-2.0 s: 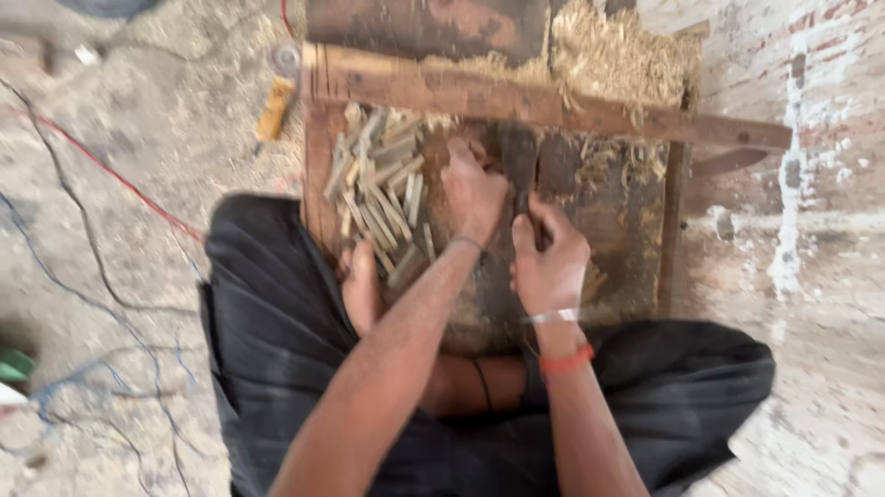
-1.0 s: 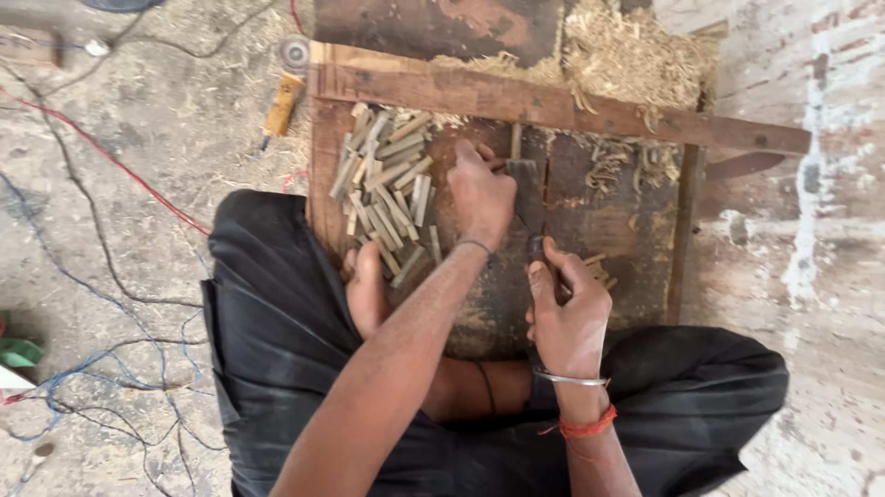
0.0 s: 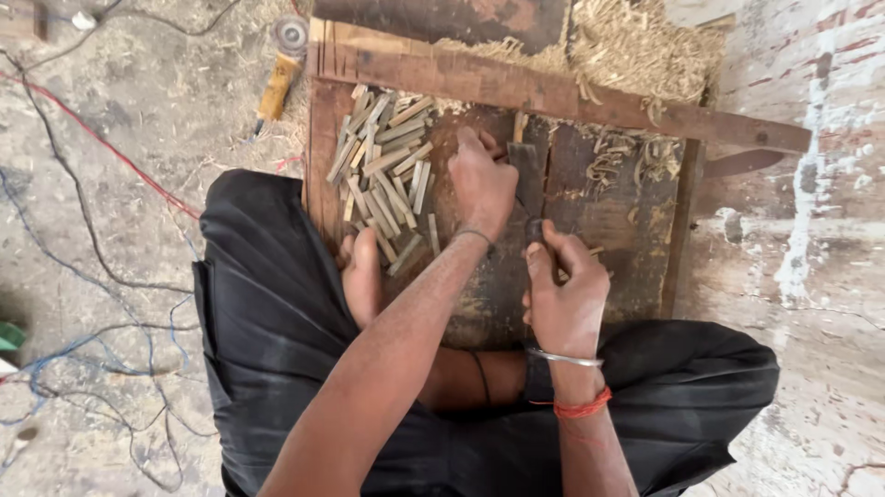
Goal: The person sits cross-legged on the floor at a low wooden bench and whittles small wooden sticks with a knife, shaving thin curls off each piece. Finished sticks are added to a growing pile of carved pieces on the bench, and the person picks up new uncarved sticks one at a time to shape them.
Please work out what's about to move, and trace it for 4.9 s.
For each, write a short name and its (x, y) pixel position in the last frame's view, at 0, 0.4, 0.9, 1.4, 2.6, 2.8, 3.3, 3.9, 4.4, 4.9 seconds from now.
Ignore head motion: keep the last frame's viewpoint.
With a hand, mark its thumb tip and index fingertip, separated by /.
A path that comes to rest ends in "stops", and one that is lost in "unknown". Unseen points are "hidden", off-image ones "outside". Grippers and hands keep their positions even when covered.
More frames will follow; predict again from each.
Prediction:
dark wide-bladed carving chisel: (534, 222) (536, 219) (533, 205) (534, 204) (541, 208) (541, 223) (535, 206) (540, 220) (539, 194) (541, 218)
right hand: (537, 250)/(540, 229) (534, 247)/(541, 222) (533, 232)/(536, 214) (537, 226)/(540, 206) (545, 230)/(545, 209) (543, 238)/(543, 216) (539, 228)/(544, 209) (541, 229)/(542, 209) (544, 210)/(545, 197) (544, 228)/(541, 210)

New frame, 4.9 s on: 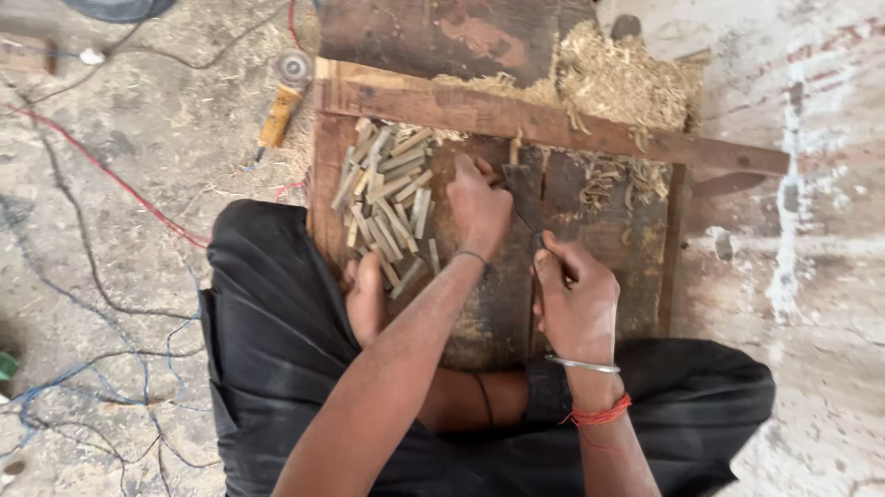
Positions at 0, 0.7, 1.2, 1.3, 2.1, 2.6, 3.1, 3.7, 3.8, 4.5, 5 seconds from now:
dark wide-bladed carving chisel: (536, 239) (530, 222) (531, 210) (533, 213) (561, 216) (528, 220) (521, 225) (532, 239) (534, 241) (531, 240) (535, 232)
left hand: (494, 185)/(483, 170) (494, 187)/(481, 170) (493, 180)/(479, 165) (498, 177)/(484, 163) (502, 177)/(495, 160) (497, 167)/(498, 154) (484, 176)/(484, 159) (486, 183)/(484, 162) stops
right hand: (540, 248)/(536, 231) (532, 243)/(534, 224) (536, 228)/(536, 219) (536, 231)/(538, 216) (570, 228)/(572, 213) (538, 237)/(536, 220) (526, 241)/(526, 223) (535, 259)/(533, 238) (537, 264)/(537, 242) (536, 259)/(535, 240) (537, 250)/(536, 231)

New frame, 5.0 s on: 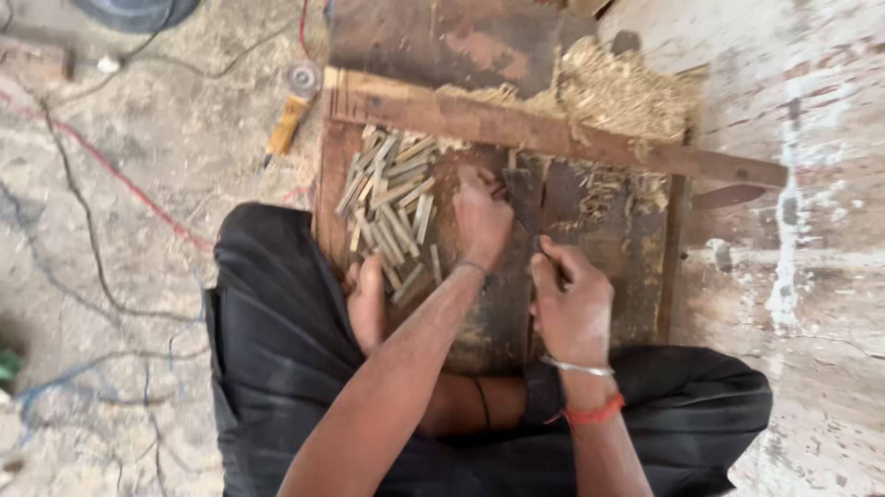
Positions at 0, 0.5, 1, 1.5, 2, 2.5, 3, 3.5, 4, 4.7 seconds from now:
dark wide-bladed carving chisel: (535, 240) (533, 237) (531, 218) (540, 246) (537, 233) (534, 225) (533, 227) (536, 223) (533, 235) (557, 245)
left hand: (494, 192)/(485, 174) (493, 193)/(485, 176) (506, 199)/(486, 184) (499, 192)/(489, 179) (492, 194)/(485, 179) (500, 186)/(489, 173) (499, 192)/(487, 177) (498, 201)/(486, 188) (498, 191)/(489, 177) (503, 178)/(508, 160)
right hand: (537, 258)/(536, 240) (538, 258)/(538, 241) (535, 231)/(538, 215) (542, 255)/(539, 240) (542, 254)/(537, 243) (538, 243)/(539, 228) (541, 240)/(540, 249) (535, 235)/(534, 224) (536, 244)/(532, 232) (564, 261)/(565, 244)

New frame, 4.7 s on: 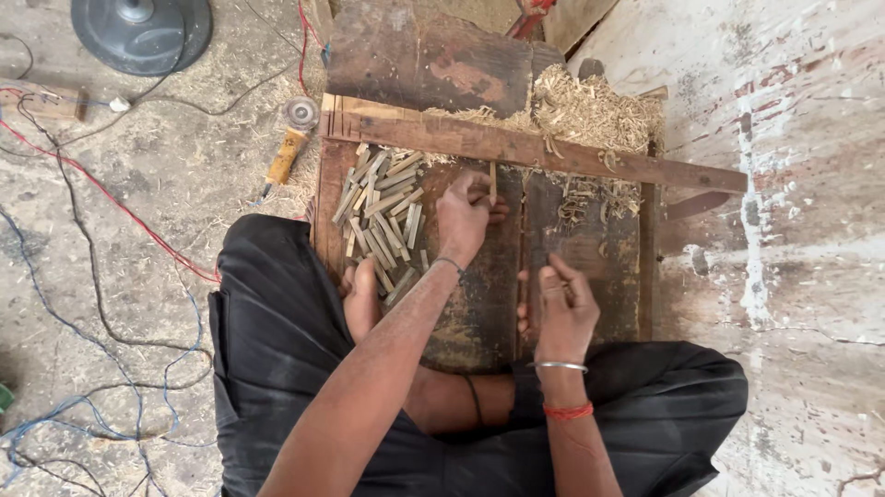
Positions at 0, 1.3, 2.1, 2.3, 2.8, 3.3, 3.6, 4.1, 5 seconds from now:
dark wide-bladed carving chisel: (542, 255) (512, 253) (519, 259) (522, 262) (517, 250) (518, 249) (513, 236) (514, 232) (512, 218)
left hand: (489, 198)/(493, 181) (481, 200)/(476, 185) (481, 208)/(471, 194) (482, 209)/(470, 194) (481, 209)/(469, 191) (478, 211)/(469, 194) (479, 210)/(467, 195) (485, 205)/(473, 191) (486, 201)/(469, 182)
right hand: (549, 270)/(550, 255) (516, 268)/(519, 253) (519, 282)/(526, 259) (521, 289)/(529, 264) (515, 268)/(523, 248) (522, 276)/(527, 255) (514, 249)/(523, 233) (511, 241)/(516, 225) (512, 241)/(515, 224)

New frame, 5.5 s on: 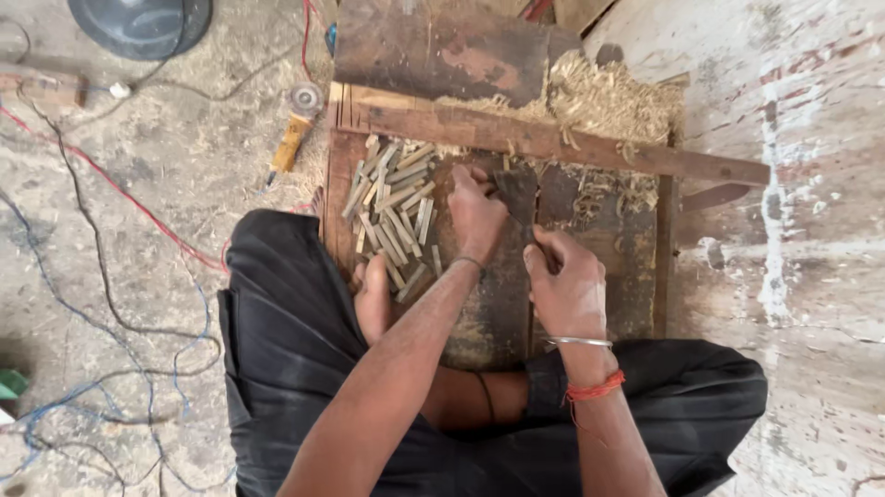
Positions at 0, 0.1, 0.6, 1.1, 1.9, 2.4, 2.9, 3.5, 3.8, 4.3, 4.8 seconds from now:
dark wide-bladed carving chisel: (528, 233) (523, 216) (522, 214) (589, 243) (558, 226) (606, 223) (593, 219) (584, 222) (581, 224) (517, 236) (527, 238)
small wooden stick: (506, 164) (505, 165) (501, 166) (498, 167) (476, 171) (544, 253) hidden hidden hidden hidden hidden
small wooden stick: hidden hidden hidden hidden hidden hidden hidden hidden (470, 167) (490, 168) (499, 164)
left hand: (493, 193)/(478, 176) (494, 194)/(480, 177) (492, 191)/(481, 172) (497, 183)/(500, 164) (475, 188)/(470, 150) (533, 265)/(527, 255) (424, 161)/(419, 150) (429, 150)/(429, 144) (456, 163)/(460, 149) (480, 181)/(471, 183) (490, 194)/(487, 182)
right hand: (528, 236)/(530, 220) (526, 229)/(534, 212) (522, 232)/(527, 217) (593, 264)/(599, 245) (560, 247)/(565, 229) (612, 241)/(614, 227) (597, 239)/(600, 224) (589, 241)/(590, 226) (586, 245)/(589, 228) (521, 259)/(523, 240) (532, 259)/(532, 239)

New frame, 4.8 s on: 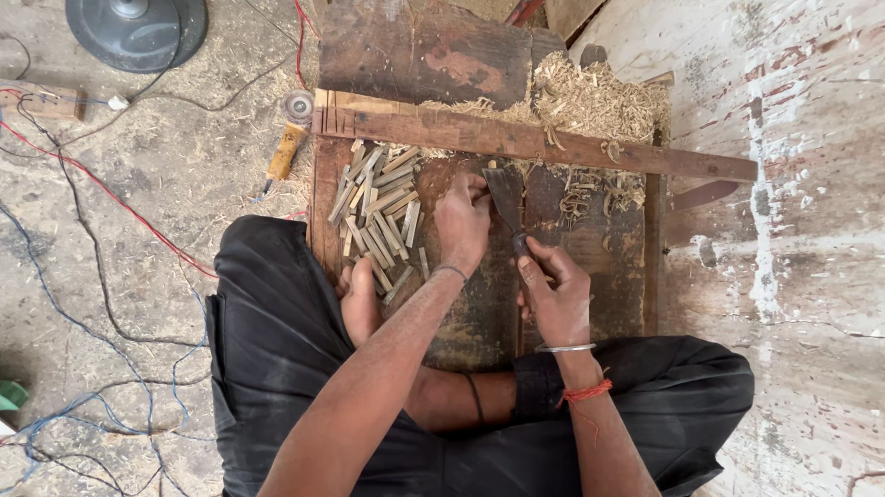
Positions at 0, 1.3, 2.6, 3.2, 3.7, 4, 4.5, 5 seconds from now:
dark wide-bladed carving chisel: (519, 239) (552, 219) (539, 226) (510, 241) (514, 253) (513, 256) (510, 236) (517, 255)
small wooden stick: (491, 167) (508, 192) (477, 173) (481, 166) (487, 175) (488, 176) (486, 167) (491, 178)
left hand: (483, 196)/(480, 184) (490, 189)/(498, 180) (479, 184)/(474, 180) (469, 189)/(461, 178) (473, 197)/(465, 190) (471, 199)/(464, 194) stops
right hand: (524, 259)/(524, 240) (553, 244)/(558, 222) (529, 247)/(524, 245) (516, 267)/(511, 246) (516, 280)/(519, 258) (515, 282)/(518, 259) (511, 261)/(512, 243) (522, 277)/(520, 256)

